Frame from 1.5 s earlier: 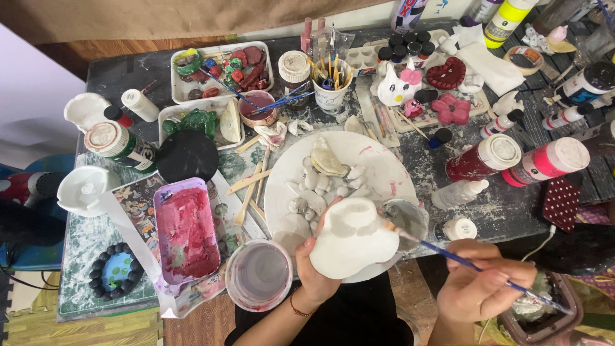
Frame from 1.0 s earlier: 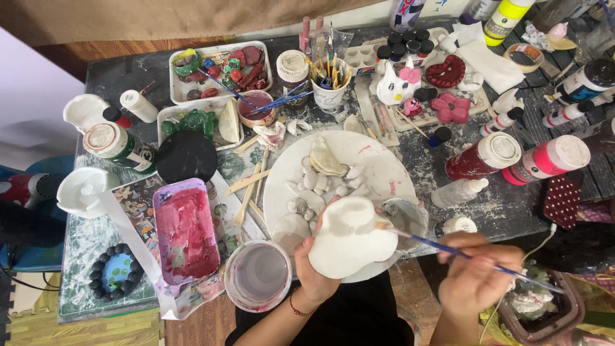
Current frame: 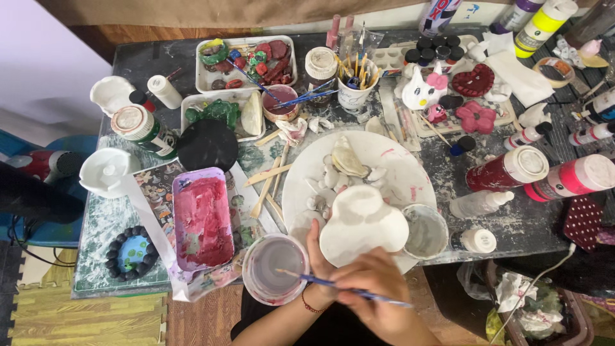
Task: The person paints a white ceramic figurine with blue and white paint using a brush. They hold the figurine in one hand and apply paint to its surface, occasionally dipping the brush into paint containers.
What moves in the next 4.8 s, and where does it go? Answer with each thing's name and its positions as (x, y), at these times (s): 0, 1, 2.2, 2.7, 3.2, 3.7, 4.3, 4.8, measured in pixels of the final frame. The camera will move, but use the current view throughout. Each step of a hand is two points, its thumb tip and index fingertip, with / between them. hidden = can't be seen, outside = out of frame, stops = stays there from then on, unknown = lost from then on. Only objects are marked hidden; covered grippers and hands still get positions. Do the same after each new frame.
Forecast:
blue-handled paintbrush: (343, 288) (447, 265) (443, 269) (433, 269) (432, 267) (437, 266) (516, 278) (482, 259)
left hand: (310, 220)/(359, 202) (319, 225)/(351, 192) (320, 227)/(352, 195) (319, 227)/(352, 196) (320, 227)/(353, 196) (319, 227)/(353, 195) (315, 226)/(344, 195) (313, 225)/(343, 194)
right hand: (334, 295)/(344, 285) (474, 268)/(464, 261) (461, 271)/(456, 263) (453, 277)/(446, 266) (452, 275)/(445, 265) (456, 269)/(448, 258) (546, 279)/(525, 275) (489, 249)/(480, 254)

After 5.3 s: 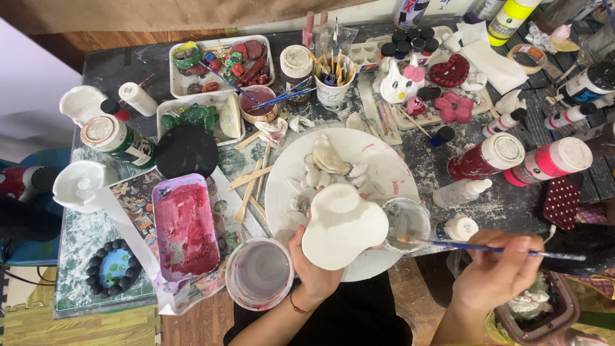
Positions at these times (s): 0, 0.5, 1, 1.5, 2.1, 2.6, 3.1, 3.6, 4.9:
blue-handled paintbrush: (492, 249) (472, 247) (403, 267) (324, 283) (431, 267) (418, 267) (412, 265) (427, 258) (438, 251)
right hand: (526, 242)/(503, 248) (522, 240)/(489, 255) (416, 275)/(413, 258) (314, 286)/(322, 277) (456, 270)/(448, 266) (434, 272)/(435, 259) (429, 266)/(428, 253) (448, 259)/(441, 251) (454, 249)/(446, 246)

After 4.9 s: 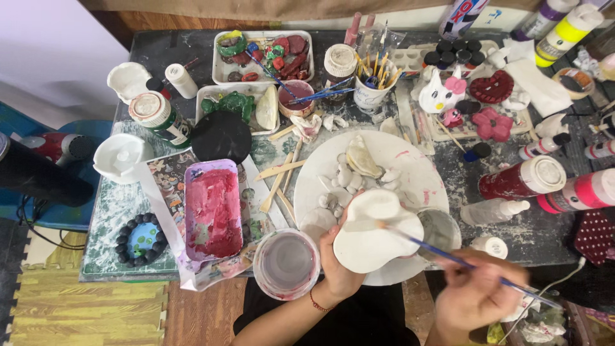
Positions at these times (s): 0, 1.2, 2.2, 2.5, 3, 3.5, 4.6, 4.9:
white ceramic figurine with blue patch: (377, 231) (375, 232) (376, 233) (378, 232) (369, 237) (361, 231) (388, 234) (381, 235)
blue-handled paintbrush: (471, 266) (518, 258) (493, 249) (516, 269) (479, 269) (479, 264) (467, 271) (466, 268)
left hand: (334, 224)/(366, 192) (333, 224)/(363, 192) (333, 226)/(363, 192) (335, 228)/(364, 193) (376, 279)/(349, 206) (388, 258)/(342, 204) (415, 281)/(336, 200) (418, 280)/(339, 202)
right hand: (489, 265)/(479, 262) (546, 258)/(527, 260) (518, 250)/(504, 251) (544, 275)/(522, 269) (501, 273)/(492, 271) (504, 283)/(486, 267) (399, 273)/(455, 270) (403, 267)/(455, 267)

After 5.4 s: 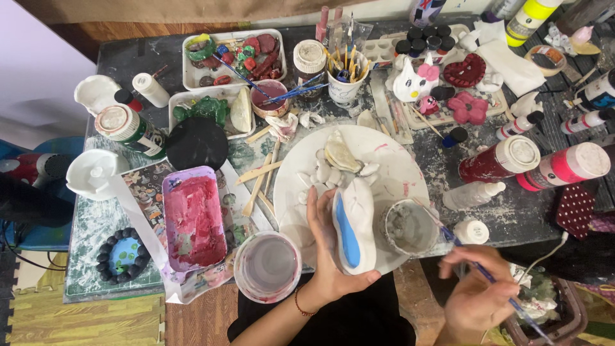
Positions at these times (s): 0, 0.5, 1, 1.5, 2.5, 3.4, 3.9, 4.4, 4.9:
white ceramic figurine with blue patch: (354, 227) (352, 226) (353, 227) (353, 226) (346, 221) (342, 218) (342, 217) (341, 227) (352, 238)
blue-handled paintbrush: (488, 276) (494, 264) (467, 247) (473, 235) (457, 300) (323, 294) (326, 292) (470, 259) (459, 295)
left hand: (378, 271)/(309, 189) (374, 272)/(314, 188) (375, 270)/(310, 187) (374, 272)/(314, 189) (380, 272)/(306, 189) (337, 252)/(312, 185) (341, 246)/(311, 183) (343, 279)/(327, 183) (352, 289)/(346, 188)
right hand: (508, 282)/(469, 251) (479, 251)/(481, 250) (448, 232)/(455, 237) (462, 223)/(464, 234) (458, 269)/(460, 260) (307, 289)/(311, 274) (313, 286)/(317, 274) (473, 259)/(464, 254) (466, 286)/(458, 270)

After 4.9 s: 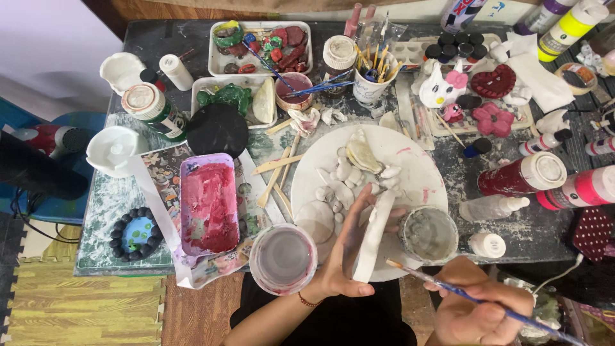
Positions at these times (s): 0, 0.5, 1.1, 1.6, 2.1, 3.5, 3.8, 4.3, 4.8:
blue-handled paintbrush: (480, 303) (478, 302) (486, 306) (496, 310) (490, 308) (512, 256) (515, 224) (511, 262) (514, 257)
left hand: (372, 287)/(368, 185) (378, 289)/(368, 186) (379, 293)/(362, 191) (391, 293)/(359, 192) (398, 292)/(356, 193) stops
right hand: (490, 294)/(481, 278) (485, 306)/(479, 283) (483, 311)/(470, 282) (486, 306)/(481, 281) (485, 307)/(478, 284) (517, 259)/(489, 251) (497, 231)/(473, 228) (474, 258)/(457, 250) (474, 264)/(457, 247)

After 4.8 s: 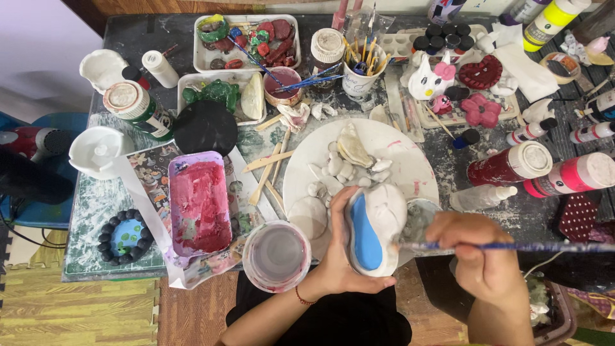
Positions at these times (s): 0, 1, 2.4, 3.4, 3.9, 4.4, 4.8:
blue-handled paintbrush: (504, 246) (499, 283) (475, 300) (490, 251) (512, 287) (483, 309) (497, 310)
left hand: (391, 281)/(349, 191) (392, 281)/(348, 192) (372, 276)/(354, 182) (393, 291)/(342, 189) (407, 277)/(352, 213) (407, 267)/(354, 216) (407, 269)/(355, 214)
right hand: (465, 254)/(448, 237) (488, 288)/(480, 263) (451, 290)/(454, 278) (492, 246)/(471, 244) (509, 276)/(499, 272) (489, 311)/(490, 294) (509, 312)/(501, 298)

